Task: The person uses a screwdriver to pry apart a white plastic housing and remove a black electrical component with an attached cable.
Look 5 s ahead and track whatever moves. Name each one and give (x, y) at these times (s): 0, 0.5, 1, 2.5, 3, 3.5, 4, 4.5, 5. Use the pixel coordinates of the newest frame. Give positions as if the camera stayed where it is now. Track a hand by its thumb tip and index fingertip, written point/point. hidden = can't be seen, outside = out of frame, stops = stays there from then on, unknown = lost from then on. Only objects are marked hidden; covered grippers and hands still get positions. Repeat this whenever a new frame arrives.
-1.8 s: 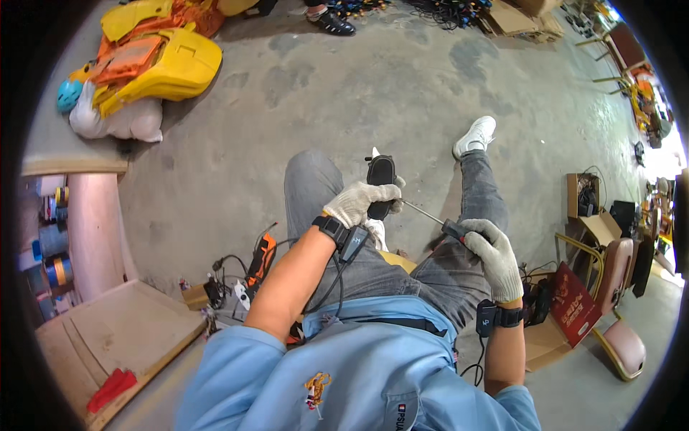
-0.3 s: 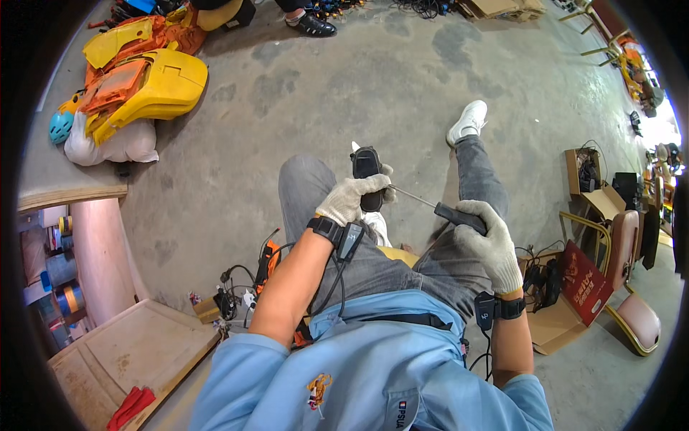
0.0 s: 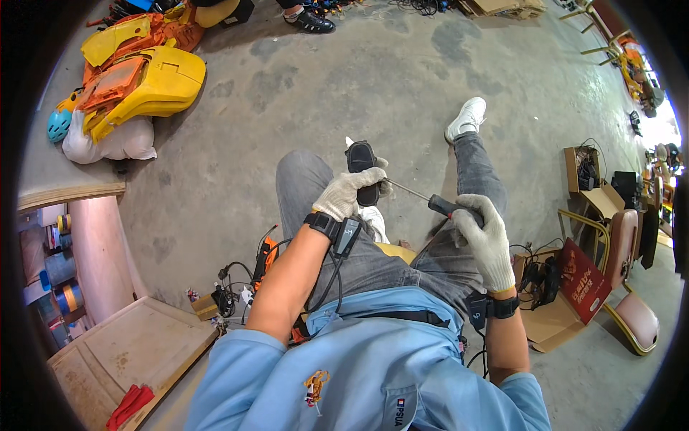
black and red screwdriver: (439, 205) (441, 201) (443, 199) (446, 197) (456, 188) (444, 179) (439, 178) stops
left hand: (379, 171)/(383, 167) (378, 169)/(383, 166) (378, 170)/(385, 169) (372, 161)/(384, 167) (384, 172)/(384, 175) (387, 181)/(375, 161) (387, 181)/(377, 157) (389, 184)/(376, 160) (384, 181)/(377, 154)
right hand: (457, 218)/(457, 203) (458, 218)/(461, 199) (464, 211)/(465, 196) (466, 212)/(472, 194) (473, 206)/(478, 189) (462, 199)/(468, 179) (459, 199)/(465, 179) stops

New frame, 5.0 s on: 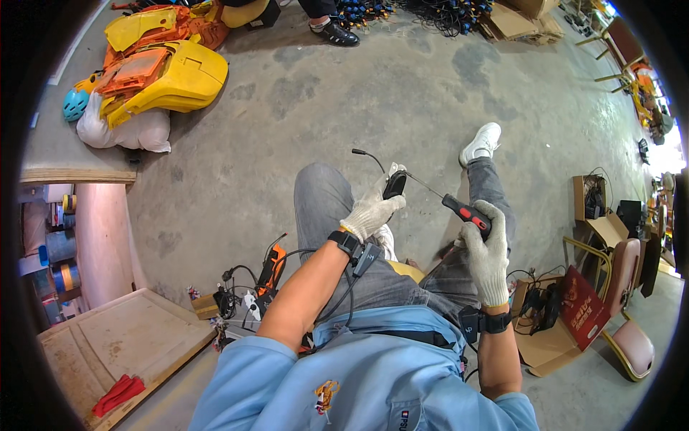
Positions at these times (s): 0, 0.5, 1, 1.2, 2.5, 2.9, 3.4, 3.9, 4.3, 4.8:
right hand: (469, 226)/(477, 206) (474, 224)/(483, 211) (464, 226)/(476, 218) (466, 225)/(479, 213) (467, 225)/(478, 211) (466, 226)/(479, 211) (464, 230)/(471, 222) (467, 229)/(481, 214) (474, 223)/(482, 213) (464, 232)/(470, 224)

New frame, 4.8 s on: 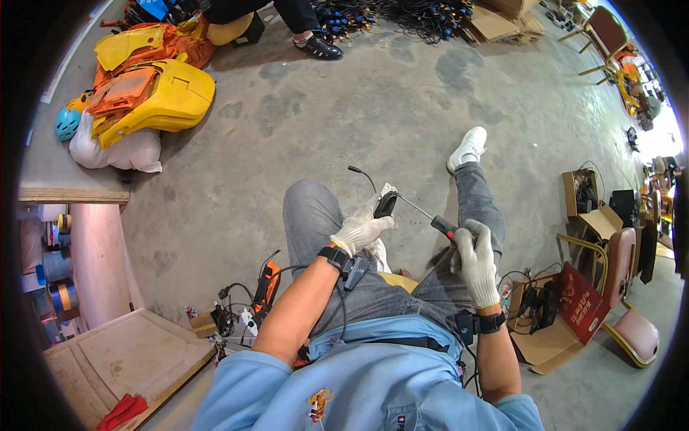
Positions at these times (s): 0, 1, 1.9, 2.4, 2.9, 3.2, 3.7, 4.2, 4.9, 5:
black oval electrical component with short cable: (383, 211) (383, 213) (372, 219) (372, 226) (380, 224) (374, 222) (383, 217) (388, 220) stops
black and red screwdriver: (441, 225) (438, 229) (436, 213) (430, 213) (432, 212) (433, 199) (451, 234) (452, 242) stops
left hand: (395, 222)/(383, 196) (392, 223)/(381, 196) (381, 217)/(371, 212) (378, 228)/(368, 208) (384, 233)/(391, 225) (381, 224)/(385, 222) (387, 199)/(394, 215) (396, 209)/(397, 218) stops
right hand: (454, 240)/(460, 231) (447, 249)/(449, 231) (435, 212)/(435, 216) (428, 210)/(428, 217) (432, 209)/(431, 216) (436, 199)/(436, 198) (469, 247)/(462, 231) (469, 258)/(463, 240) stops

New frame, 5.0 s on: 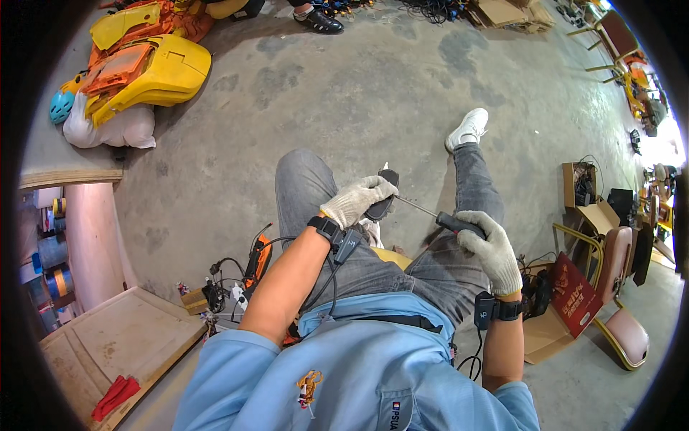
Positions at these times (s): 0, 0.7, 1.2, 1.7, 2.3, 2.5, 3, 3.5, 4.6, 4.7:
black and red screwdriver: (447, 221) (448, 221) (448, 221) (448, 221) (448, 223) (447, 221) (449, 216) (450, 217) (447, 203) (446, 203)
left hand: (392, 187)/(395, 194) (392, 198)/(396, 194) (391, 196)/(394, 194) (390, 197)/(394, 195) (392, 203)/(393, 201) (391, 205)/(392, 203) (391, 204)/(391, 202) (390, 203)/(394, 200) (386, 205)/(380, 175) (386, 205)/(379, 175)
right hand: (465, 239)/(457, 220) (465, 235)/(460, 220) (464, 234)/(459, 219) (464, 235)/(458, 220) (463, 241)/(461, 219) (464, 239)/(461, 220) (467, 229)/(469, 215) (468, 228)/(472, 213) (466, 217)/(472, 200) (465, 217)/(470, 200)

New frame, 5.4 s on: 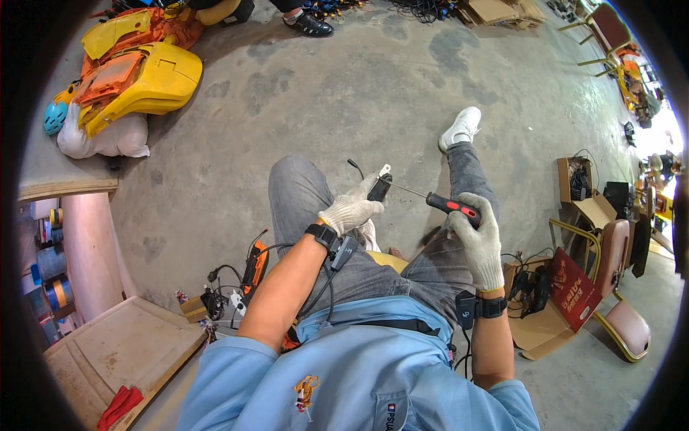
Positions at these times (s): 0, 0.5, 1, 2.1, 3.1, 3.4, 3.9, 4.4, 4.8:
right hand: (455, 216)/(461, 200) (451, 220)/(456, 203) (449, 217)/(457, 203) (449, 217)/(454, 207) (448, 221)/(454, 209) (449, 215)/(457, 201) (448, 214)/(451, 208) stops

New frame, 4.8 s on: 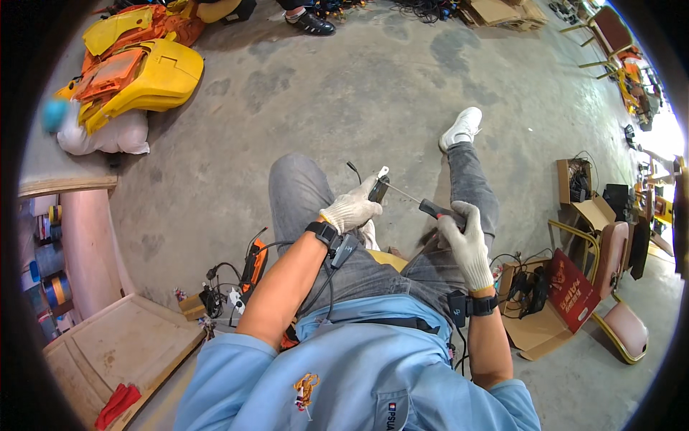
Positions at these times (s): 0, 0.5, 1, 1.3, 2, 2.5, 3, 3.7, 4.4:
black oval electrical component with short cable: (375, 196) (375, 197) (374, 197) (373, 196) (394, 215) (402, 212) (380, 180) (372, 179) (362, 184)
black and red screwdriver: (428, 208) (430, 208) (428, 211) (449, 201) (432, 198) (444, 200) (485, 211) (448, 157) (414, 217)
left hand: (378, 211)/(375, 175) (381, 212)/(376, 178) (378, 212)/(377, 176) (379, 208)/(370, 192) (393, 226)/(402, 208) (400, 225)/(410, 207) (383, 190)/(385, 182) (369, 174)/(373, 173) (367, 193)/(366, 188)
right hand: (446, 218)/(453, 207) (446, 219)/(455, 206) (444, 220)/(445, 214) (462, 214)/(457, 204) (413, 209)/(411, 200) (424, 205)/(421, 200) (486, 210)/(476, 211) (449, 146)/(442, 151) (410, 214)/(416, 222)

